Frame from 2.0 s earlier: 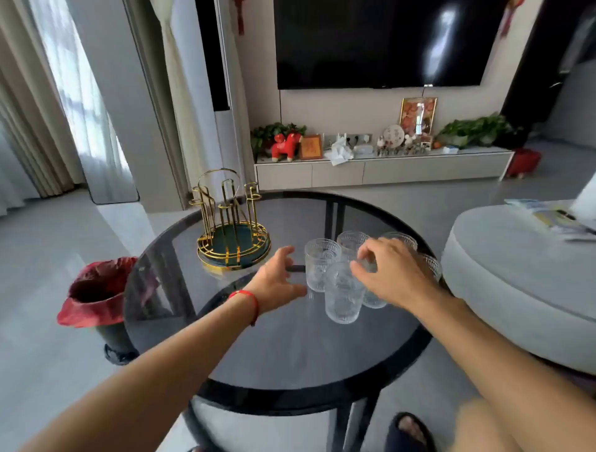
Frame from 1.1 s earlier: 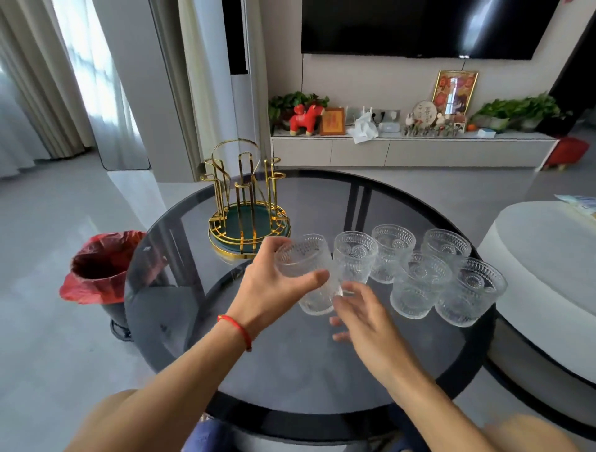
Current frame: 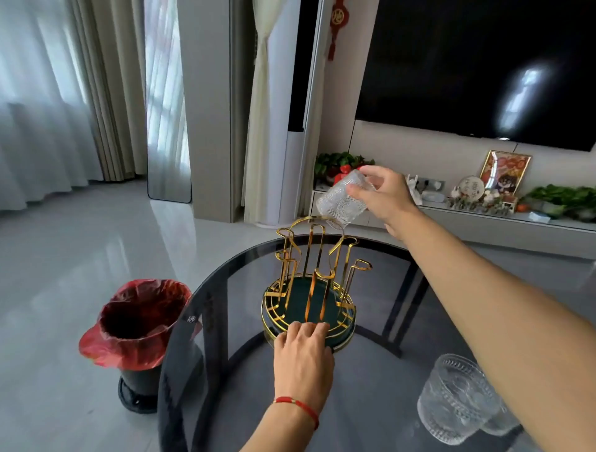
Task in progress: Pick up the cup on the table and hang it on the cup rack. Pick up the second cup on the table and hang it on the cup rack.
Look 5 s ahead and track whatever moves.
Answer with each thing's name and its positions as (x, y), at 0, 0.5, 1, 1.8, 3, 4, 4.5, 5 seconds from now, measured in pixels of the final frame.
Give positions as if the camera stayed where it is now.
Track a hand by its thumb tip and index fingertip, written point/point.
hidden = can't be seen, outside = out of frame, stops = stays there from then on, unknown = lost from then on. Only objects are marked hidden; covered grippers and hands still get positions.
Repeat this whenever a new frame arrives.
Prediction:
clear ribbed glass cup: (344, 199) (316, 246) stops
clear ribbed glass cup: (456, 400) (456, 400) (456, 400) (456, 400) (391, 342) (287, 207) (281, 248) (281, 250)
left hand: (329, 340)/(329, 321) (312, 345)/(325, 319) (312, 343)/(324, 317) (380, 392)/(387, 364) (388, 352)/(368, 322) (309, 343)/(317, 318) (307, 342)/(316, 317) (306, 344)/(317, 323)
right hand: (347, 187)/(360, 169) (322, 246)/(310, 219) (329, 228)/(317, 216) (448, 416)/(435, 340) (420, 342)/(388, 337) (281, 197)/(295, 171) (271, 236)/(280, 212) (319, 235)/(322, 213)

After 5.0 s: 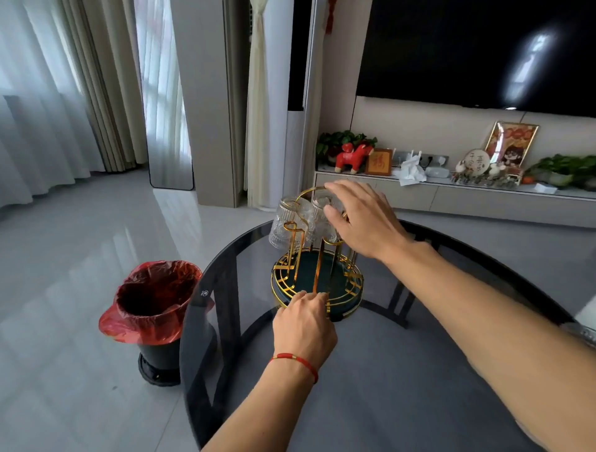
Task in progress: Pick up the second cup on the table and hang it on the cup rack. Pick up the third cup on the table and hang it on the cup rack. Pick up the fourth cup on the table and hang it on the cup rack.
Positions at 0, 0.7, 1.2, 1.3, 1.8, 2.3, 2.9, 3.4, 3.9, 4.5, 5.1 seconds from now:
clear ribbed glass cup: outside outside outside outside (491, 398) (427, 308) (379, 200) (356, 231) stops
clear ribbed glass cup: (515, 352) (515, 352) (515, 352) (515, 352) (515, 352) (515, 352) (515, 352) (515, 352) (515, 352) (515, 352) (461, 358)
left hand: (319, 311)/(329, 292) (436, 392)/(442, 348) (451, 401)/(457, 363) (451, 399)/(456, 361) (512, 431)/(466, 349) (428, 306)/(394, 294) (348, 318)/(347, 301) (344, 323)/(346, 305) (347, 322)/(345, 302) (438, 368)/(437, 321) (476, 392)/(454, 329)
right hand: (328, 204)/(330, 184) (542, 390)/(586, 365) (542, 396)/(589, 363) (541, 397)/(588, 366) (484, 394)/(490, 334) (451, 300)/(421, 298) (375, 183)/(386, 187) (341, 224)/(362, 198) (361, 228)/(376, 204) (487, 350)/(506, 309) (447, 373)/(461, 305)

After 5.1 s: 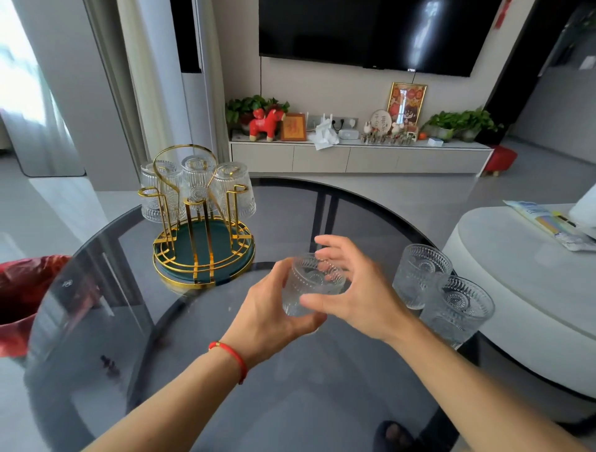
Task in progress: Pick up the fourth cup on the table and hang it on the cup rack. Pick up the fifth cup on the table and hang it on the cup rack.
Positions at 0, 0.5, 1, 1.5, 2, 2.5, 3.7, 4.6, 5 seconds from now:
clear ribbed glass cup: (313, 287) (276, 263) (301, 251) (177, 151) (157, 187) (157, 215) stops
clear ribbed glass cup: (456, 312) (456, 312) (456, 312) hidden hidden hidden (440, 324) (297, 274) (269, 239)
left hand: (326, 313)/(309, 263) (295, 277)/(256, 249) (226, 283)/(223, 267) (220, 288)/(219, 266) (212, 284)/(215, 271) (212, 286)/(216, 269) (340, 315)/(347, 278) (312, 289)/(281, 249) (269, 246)/(243, 229)
right hand: (302, 303)/(315, 241) (309, 260)/(286, 271) (322, 236)/(308, 240) (176, 119)/(202, 108) (133, 168)/(165, 137) (133, 198)/(163, 173) (417, 291)/(449, 273) (331, 249)/(320, 249) (302, 227)/(280, 230)

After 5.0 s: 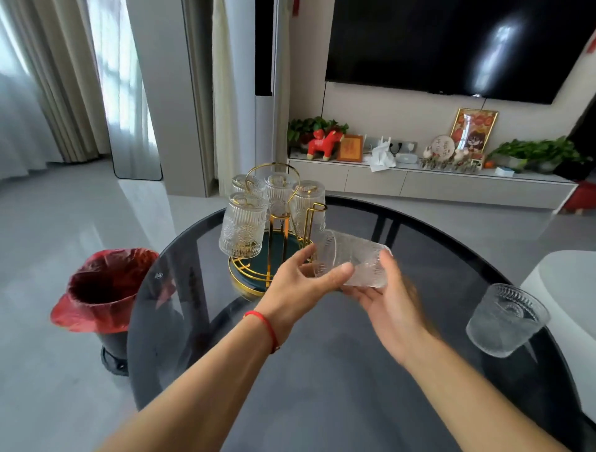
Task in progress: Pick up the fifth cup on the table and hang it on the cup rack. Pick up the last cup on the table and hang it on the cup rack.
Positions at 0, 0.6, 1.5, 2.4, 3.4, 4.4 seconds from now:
clear ribbed glass cup: (353, 260) (311, 205) (315, 236) (315, 236) (315, 236) hidden
clear ribbed glass cup: (506, 320) (506, 320) (506, 320) (462, 314) (302, 220) (266, 239)
left hand: (354, 267)/(319, 246) (293, 291)/(287, 271) (330, 300)/(332, 276) (405, 336)/(394, 306) (284, 260)/(294, 281) (288, 315)/(285, 299)
right hand: (380, 251)/(356, 251) (308, 188)/(336, 169) (372, 281)/(383, 251) (436, 321)/(469, 290) (310, 210)/(329, 173) (262, 219)/(280, 211)

